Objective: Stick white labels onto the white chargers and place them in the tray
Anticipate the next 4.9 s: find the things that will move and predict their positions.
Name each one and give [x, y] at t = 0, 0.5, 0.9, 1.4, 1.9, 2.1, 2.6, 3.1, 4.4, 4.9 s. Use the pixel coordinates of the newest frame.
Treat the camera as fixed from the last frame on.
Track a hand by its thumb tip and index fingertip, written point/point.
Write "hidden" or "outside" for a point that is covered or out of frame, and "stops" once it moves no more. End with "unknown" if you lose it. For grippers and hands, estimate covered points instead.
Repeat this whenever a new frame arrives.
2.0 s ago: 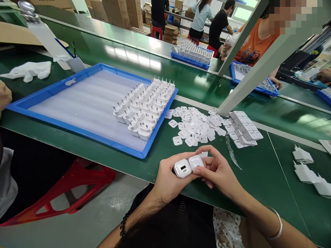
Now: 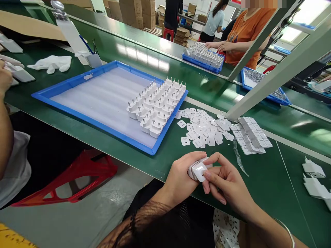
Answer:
pair of white chargers: [197, 169] [199, 170] [198, 170] [199, 172] [199, 172] [199, 170] [202, 173] [191, 165] [149, 125] [150, 126]
pair of white chargers: [314, 187] [314, 187] [314, 187] [314, 187] [314, 187] [314, 187] [314, 187] [314, 187] [314, 187] outside
white square label: hidden hidden hidden hidden hidden hidden [209, 171] [200, 163] hidden hidden
white square label: [200, 172] [199, 171] [199, 172] [200, 174] [200, 173] [198, 171] [198, 173] [185, 166] hidden hidden
left hand: [205, 170]/[207, 157] [205, 168]/[212, 159] [204, 168]/[210, 159] [205, 170]/[211, 161] [205, 169]/[212, 160] [206, 170]/[210, 159] [208, 177]/[213, 166] [199, 174]/[198, 153] [156, 124]/[143, 112] unknown
right hand: [204, 168]/[207, 167] [202, 169]/[208, 164] [202, 170]/[210, 167] [202, 170]/[212, 169] [201, 169]/[211, 168] [199, 170]/[210, 168] [193, 179]/[194, 157] [223, 162]/[205, 147] [211, 150]/[208, 150] [329, 184]/outside

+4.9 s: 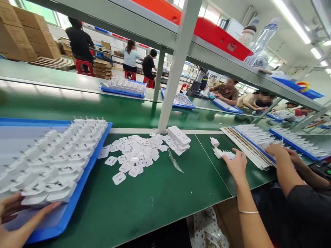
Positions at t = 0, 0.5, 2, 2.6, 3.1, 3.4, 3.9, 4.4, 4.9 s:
pair of white chargers: [226, 155] [218, 158] [135, 208] [127, 211] [128, 214] [128, 216] [131, 216] [132, 217] [127, 214]
white square label: hidden hidden [141, 181] [146, 188] [136, 203] [137, 204] [140, 205] [140, 206] [143, 203]
right hand: [222, 153]/[228, 147] [211, 164]/[222, 153] [137, 180]/[145, 186] [143, 191]/[143, 182] [135, 206]/[141, 193] [135, 204]/[143, 194] [135, 209]/[147, 190] [135, 209]/[148, 190] [140, 203]/[151, 188]

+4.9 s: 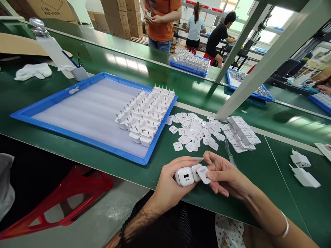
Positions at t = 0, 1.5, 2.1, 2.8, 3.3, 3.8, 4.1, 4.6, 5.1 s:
white square label: [204, 174] [200, 171] [200, 172] [199, 181] [200, 176] [200, 174] [198, 170] [193, 166] hidden
white square label: hidden hidden hidden hidden hidden [205, 158] [216, 152] [201, 175] [192, 179]
left hand: [199, 180]/[201, 167] [201, 179]/[202, 166] [203, 179]/[202, 167] [200, 188]/[204, 175] [202, 184]/[204, 171] [202, 183]/[202, 168] [200, 180]/[199, 164] [190, 172]/[194, 160] [189, 173]/[196, 161]
right hand: [204, 174]/[211, 165] [197, 175]/[212, 168] [196, 176]/[212, 170] [197, 173]/[202, 166] [201, 161]/[201, 165] [207, 155]/[207, 162] [216, 153]/[216, 149] [202, 172]/[205, 178] [192, 175]/[200, 187]

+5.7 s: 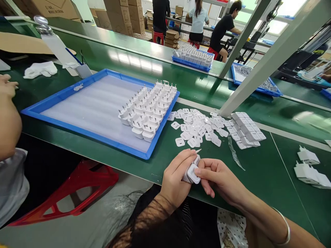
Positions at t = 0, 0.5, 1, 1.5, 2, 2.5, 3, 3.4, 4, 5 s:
pair of white chargers: [192, 170] [192, 170] [192, 170] [190, 169] [191, 172] [187, 167] [180, 178] [122, 138] [113, 128] [116, 133]
white square label: [194, 174] [193, 173] [192, 173] [188, 172] [188, 174] [185, 171] hidden hidden hidden hidden
left hand: [192, 167]/[199, 157] [193, 167]/[199, 157] [193, 167]/[199, 158] [199, 172]/[199, 158] [199, 171]/[202, 163] [189, 167]/[191, 152] [178, 178]/[184, 165] [125, 143]/[128, 127] [116, 130]/[115, 119] [98, 133]/[108, 125]
right hand: [193, 169]/[203, 181] [191, 169]/[204, 180] [190, 170]/[204, 182] [187, 178]/[203, 183] [192, 167]/[204, 169] [183, 181]/[192, 156] [187, 170]/[177, 169] [129, 142]/[123, 145] [117, 149]/[119, 146] [104, 172]/[86, 151]

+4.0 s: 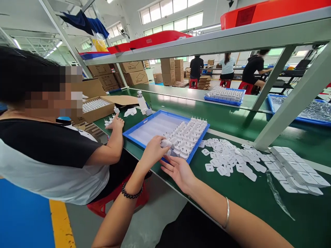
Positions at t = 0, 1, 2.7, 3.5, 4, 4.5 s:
pair of white chargers: hidden hidden outside [225, 182] [216, 178] [210, 172]
left hand: [167, 146]/[167, 140] [157, 147]/[161, 143] unknown
right hand: [169, 158]/[170, 156] [159, 172]/[154, 156] outside [224, 197]/[225, 180] [226, 183]/[225, 172] [221, 182]/[222, 181]

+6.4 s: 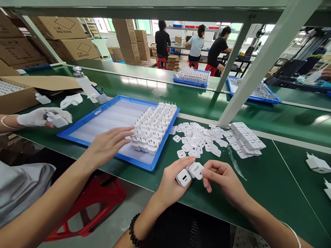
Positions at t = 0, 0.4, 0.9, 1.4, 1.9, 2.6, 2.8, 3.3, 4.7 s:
right hand: [201, 169]/[205, 178] [197, 170]/[202, 180] [197, 170]/[203, 180] [198, 169]/[206, 181] [197, 168]/[205, 181] [197, 166]/[204, 180] [193, 169]/[205, 179] [196, 170]/[202, 183] [218, 145]/[220, 148]

